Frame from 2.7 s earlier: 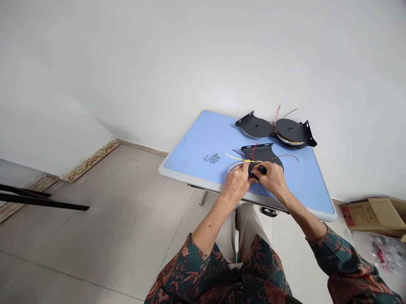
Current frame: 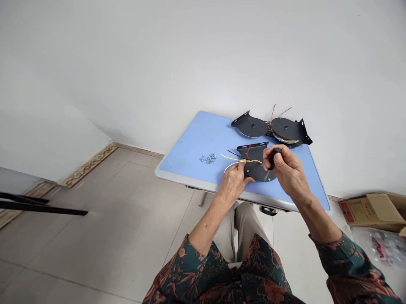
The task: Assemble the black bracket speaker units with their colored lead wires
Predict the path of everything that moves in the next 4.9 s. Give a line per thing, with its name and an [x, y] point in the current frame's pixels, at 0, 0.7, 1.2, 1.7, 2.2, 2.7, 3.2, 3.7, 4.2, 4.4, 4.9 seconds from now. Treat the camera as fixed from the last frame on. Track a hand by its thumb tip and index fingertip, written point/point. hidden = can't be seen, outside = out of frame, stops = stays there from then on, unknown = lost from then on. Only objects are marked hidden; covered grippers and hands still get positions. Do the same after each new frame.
black-handled screwdriver: [273, 157] [258, 155] [257, 156] [259, 156] [263, 154] stops
left hand: [252, 179]/[247, 161] [249, 177]/[247, 163] [249, 177]/[247, 163] [251, 177]/[247, 162] [253, 177]/[252, 166] [252, 167]/[254, 170] [254, 166]/[256, 172] [252, 169]/[253, 171] [251, 168]/[254, 172] stops
right hand: [273, 153]/[266, 156] [258, 155]/[252, 156] [256, 156]/[251, 157] [259, 155]/[255, 150] [259, 151]/[264, 157] [259, 151]/[263, 156] [260, 149]/[262, 152] [259, 151]/[260, 151] [259, 153]/[255, 152] [261, 152]/[260, 155] [256, 156]/[258, 155]

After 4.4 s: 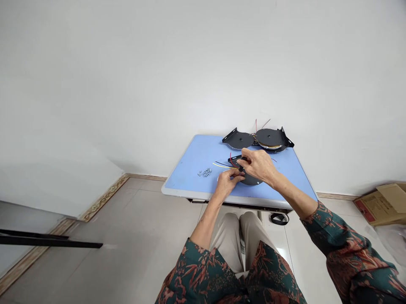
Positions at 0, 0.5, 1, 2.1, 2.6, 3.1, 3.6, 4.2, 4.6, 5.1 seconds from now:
black-handled screwdriver: [244, 160] [244, 162] [245, 161] [265, 158] [269, 159] [268, 159] [268, 159] [269, 159] [272, 150] [277, 169]
small silver screw: hidden hidden hidden hidden hidden hidden hidden hidden [218, 179] [238, 193]
left hand: [242, 176]/[243, 178] [239, 176]/[242, 180] [239, 177]/[244, 178] [247, 190]/[249, 182] [267, 203]/[270, 209] [204, 175]/[207, 173] [207, 173]/[210, 173] [209, 172]/[213, 175] [219, 176]/[216, 176] [236, 194]/[233, 185]
right hand: [242, 160]/[242, 162] [238, 163]/[240, 163] [239, 163]/[247, 165] [261, 158]/[262, 160] [263, 160]/[266, 163] [263, 160]/[267, 164] [264, 160]/[266, 163] [264, 160]/[266, 163] [267, 151]/[268, 151] [284, 165]/[278, 166]

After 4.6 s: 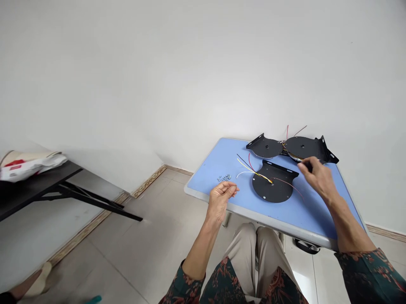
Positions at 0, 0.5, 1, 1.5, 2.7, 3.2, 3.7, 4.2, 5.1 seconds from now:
black-handled screwdriver: [306, 165] [314, 206] [286, 211] [285, 210] [288, 200] [308, 182] [304, 183] [295, 180] [295, 183]
small silver screw: [237, 189] [257, 213] [253, 226] [254, 227] [268, 215] [292, 193] [291, 193] [288, 193] hidden
left hand: [237, 187]/[235, 186] [254, 213]/[252, 201] [251, 224]/[249, 214] [252, 226]/[250, 215] [266, 215]/[268, 209] [283, 196]/[296, 196] [282, 195]/[291, 196] [282, 196]/[290, 196] [285, 192]/[289, 195]
right hand: [299, 165]/[300, 165] [326, 204]/[316, 200] [292, 209]/[286, 205] [291, 207]/[285, 205] [286, 201]/[285, 195] [302, 183]/[302, 181] [299, 183]/[298, 183] [291, 181]/[292, 182] [287, 177]/[290, 178]

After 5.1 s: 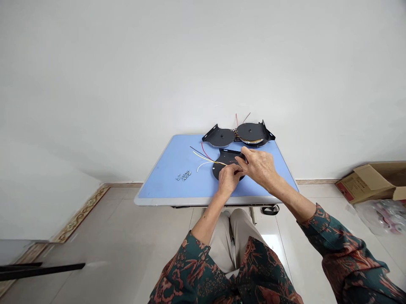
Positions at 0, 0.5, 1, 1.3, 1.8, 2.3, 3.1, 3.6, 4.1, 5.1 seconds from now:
right hand: [238, 157]/[241, 158] [239, 156]/[243, 158] [241, 156]/[242, 157] [243, 158]/[244, 158] [242, 160]/[241, 161] [245, 158]/[242, 153] [250, 159]/[244, 158] [250, 157]/[245, 158] [242, 160]/[242, 160] [241, 158]/[245, 158]

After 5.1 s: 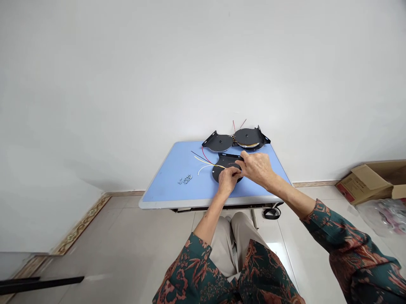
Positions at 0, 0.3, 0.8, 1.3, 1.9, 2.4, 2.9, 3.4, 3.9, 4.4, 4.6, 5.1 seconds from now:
black-handled screwdriver: [244, 161] [244, 161] [244, 159] [244, 160] [244, 160] [244, 162] [245, 164] [244, 163] [247, 161] [247, 162] [248, 157] [253, 144]
small silver screw: hidden hidden hidden hidden hidden hidden hidden [184, 183] [222, 175] [228, 167] [231, 163] [237, 156]
left hand: [239, 174]/[243, 175] [241, 174]/[244, 174] [240, 174]/[245, 174] [240, 173]/[244, 174] [241, 173]/[245, 173] [240, 174]/[243, 171] [183, 185]/[184, 180] [182, 184]/[185, 184] [216, 177]/[221, 176] [234, 173]/[240, 172] [235, 174]/[240, 173] [233, 156]/[238, 156]
right hand: [238, 160]/[241, 161] [241, 161]/[241, 160] [242, 161]/[240, 162] [242, 160]/[238, 160] [237, 157]/[244, 160] [239, 157]/[244, 160] [242, 162]/[243, 162] [242, 161]/[243, 161] [242, 161]/[243, 162] [239, 160]/[241, 160] [245, 153]/[246, 154] [256, 136]/[255, 137]

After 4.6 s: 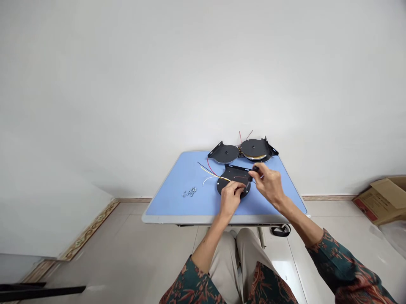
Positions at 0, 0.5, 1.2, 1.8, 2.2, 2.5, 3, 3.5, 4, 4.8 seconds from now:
black-handled screwdriver: [254, 172] [260, 158] [256, 160] [255, 161] [254, 161] [251, 163] [251, 163] [252, 162] [251, 162] [248, 160]
small silver screw: [237, 177] [243, 169] [245, 170] [244, 168] [245, 168] [245, 168] hidden hidden hidden hidden
left hand: [240, 189]/[246, 189] [239, 169]/[244, 169] [242, 174]/[246, 175] [241, 173]/[246, 168] [242, 173]/[247, 167] [241, 173]/[248, 168] [241, 173]/[247, 169] [241, 173]/[247, 172] [241, 173]/[247, 173] [245, 173]/[247, 175]
right hand: [252, 168]/[253, 169] [263, 149]/[262, 151] [257, 156]/[257, 156] [255, 158]/[253, 157] [253, 161]/[250, 159] [252, 164]/[247, 162] [252, 163]/[246, 161] [252, 161]/[247, 158] [251, 161]/[246, 158] [246, 157]/[244, 157]

